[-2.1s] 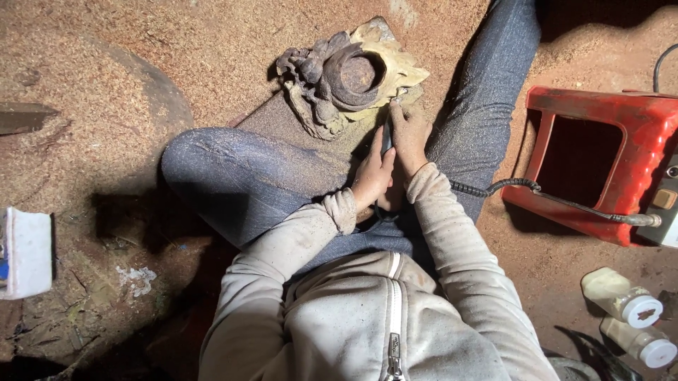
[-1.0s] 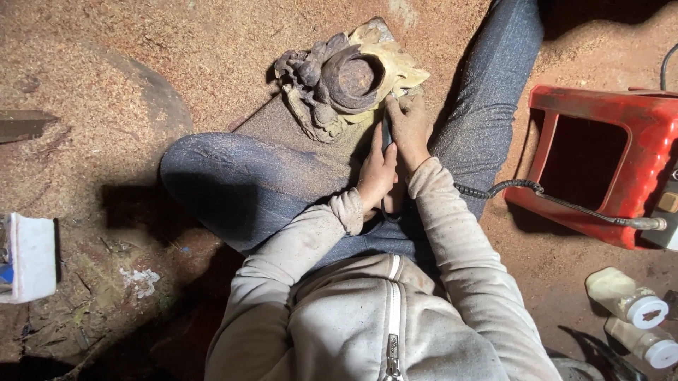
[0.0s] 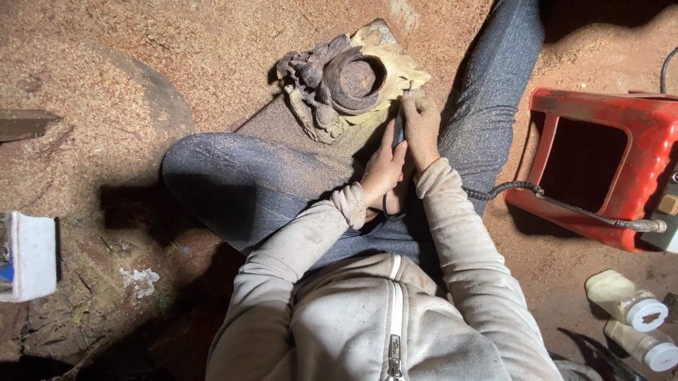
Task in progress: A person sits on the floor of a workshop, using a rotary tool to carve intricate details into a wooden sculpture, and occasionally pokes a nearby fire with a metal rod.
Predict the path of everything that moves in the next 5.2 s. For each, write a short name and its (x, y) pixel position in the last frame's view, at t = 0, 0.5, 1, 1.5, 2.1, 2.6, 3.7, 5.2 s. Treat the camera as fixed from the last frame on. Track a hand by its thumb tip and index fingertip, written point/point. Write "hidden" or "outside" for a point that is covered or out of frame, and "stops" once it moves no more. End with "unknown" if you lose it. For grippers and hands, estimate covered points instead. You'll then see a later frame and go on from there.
black rotary carving tool: (398, 139) (402, 137) (398, 138) (399, 141) (390, 146) (392, 145) (386, 149) (384, 148)
left hand: (404, 143)/(394, 122) (407, 145)/(399, 119) (404, 144)/(394, 121) (405, 147)/(396, 125) (395, 150)/(384, 130) (395, 149)/(385, 131) (391, 150)/(376, 134) (386, 150)/(373, 133)
right hand: (404, 97)/(405, 112) (410, 95)/(411, 108) (404, 96)/(405, 110) (404, 100)/(404, 112) (387, 104)/(394, 122) (393, 104)/(397, 122) (380, 107)/(388, 124) (379, 105)/(388, 123)

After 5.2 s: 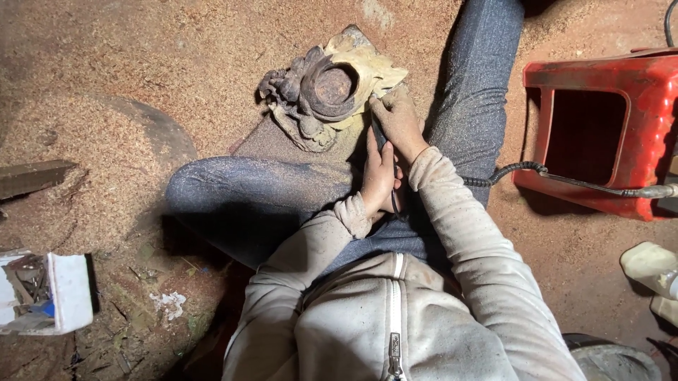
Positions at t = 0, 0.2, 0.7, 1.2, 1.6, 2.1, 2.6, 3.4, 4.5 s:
black rotary carving tool: (382, 144) (385, 141) (392, 142) (394, 145) (385, 124) (391, 128) (388, 139) (400, 136) (404, 140)
left hand: (384, 146)/(369, 130) (388, 143)/(375, 126) (397, 143)/(384, 124) (412, 142)/(413, 122) (396, 126)/(387, 110) (397, 123)/(386, 105) (375, 123)/(368, 106) (401, 134)/(398, 133) (401, 136)/(401, 134)
right hand: (370, 101)/(383, 118) (378, 99)/(385, 115) (388, 100)/(391, 109) (387, 93)/(384, 97) (383, 91)/(384, 97) (389, 93)/(392, 99) (393, 104)/(395, 113) stops

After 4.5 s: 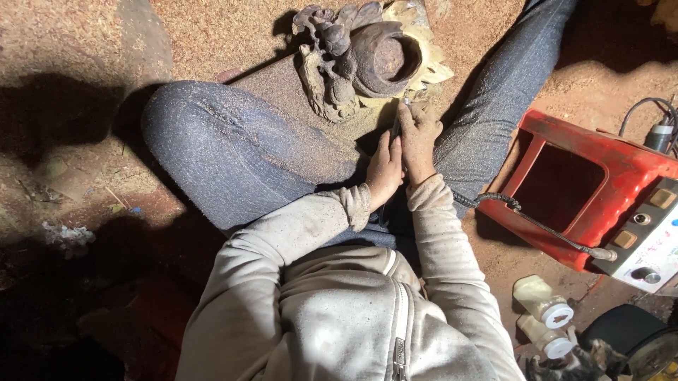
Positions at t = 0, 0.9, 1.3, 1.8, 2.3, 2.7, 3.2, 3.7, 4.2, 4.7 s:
black rotary carving tool: (398, 143) (407, 138) (406, 137) (415, 136) (400, 133) (409, 132) (408, 132) (396, 145) (388, 146) (382, 143)
left hand: (398, 139)/(396, 134) (406, 136)/(403, 130) (403, 133)/(400, 128) (418, 133)/(412, 123) (399, 132)/(395, 123) (410, 132)/(405, 121) (407, 134)/(402, 123) (397, 146)/(389, 130) (393, 141)/(384, 128) (386, 144)/(379, 130)
right hand: (399, 103)/(398, 118) (411, 102)/(409, 116) (408, 100)/(406, 107) (425, 96)/(422, 106) (399, 94)/(400, 108) (417, 96)/(415, 104) (412, 95)/(408, 103) (395, 107)/(396, 123) (387, 106)/(389, 118) (385, 100)/(385, 104)

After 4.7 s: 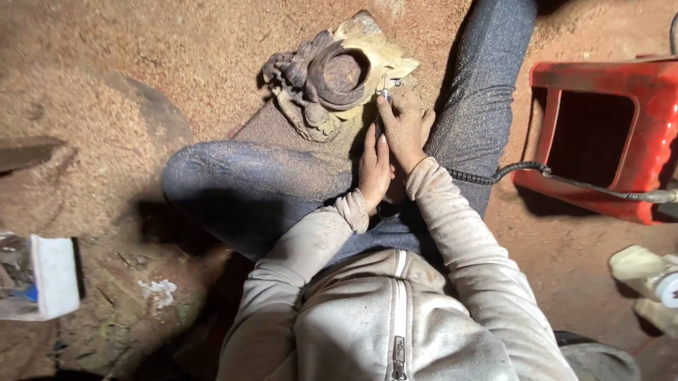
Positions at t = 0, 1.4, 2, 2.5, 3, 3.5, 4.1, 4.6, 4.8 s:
black rotary carving tool: (381, 140) (376, 141) (372, 134) (377, 128) (372, 127) (370, 127) (372, 127) (392, 140) (393, 143)
left hand: (383, 139)/(378, 127) (377, 143)/(368, 128) (379, 142)/(370, 113) (384, 142)/(378, 111) (377, 140)/(368, 110) (377, 142)/(366, 110) (377, 144)/(366, 112) (403, 149)/(379, 118) (404, 151)/(382, 122)
right hand: (377, 97)/(380, 101) (374, 102)/(374, 105) (375, 100)/(375, 107) (383, 92)/(377, 105) (390, 93)/(375, 85) (370, 91)/(366, 107) (374, 92)/(370, 107) (384, 88)/(383, 95) (381, 98)/(386, 105)

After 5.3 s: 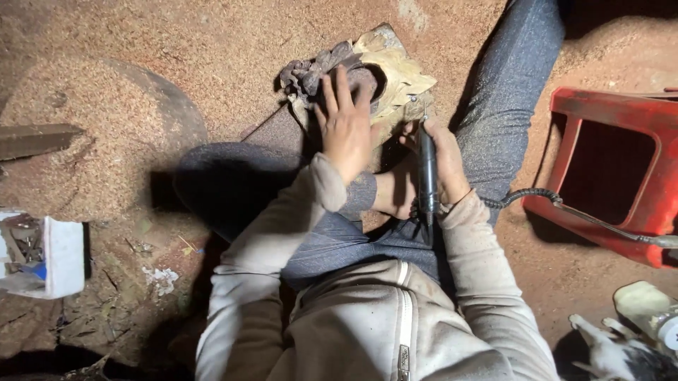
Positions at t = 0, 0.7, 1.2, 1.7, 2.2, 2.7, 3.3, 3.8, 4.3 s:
black rotary carving tool: (427, 169) (427, 181) (423, 185) stops
carved wooden sculpture: (355, 89) (368, 78) (363, 89) stops
left hand: (385, 123)/(364, 77) (380, 111)/(380, 94) (429, 199)/(410, 161) (432, 202)/(417, 171) (430, 199)/(415, 172) (430, 200)/(414, 175) stops
right hand: (430, 122)/(413, 126) (428, 139)/(411, 147) (414, 145)/(412, 152) (414, 150)/(413, 160) (415, 148)/(413, 159) (414, 151)/(413, 162) (413, 147)/(413, 162) stops

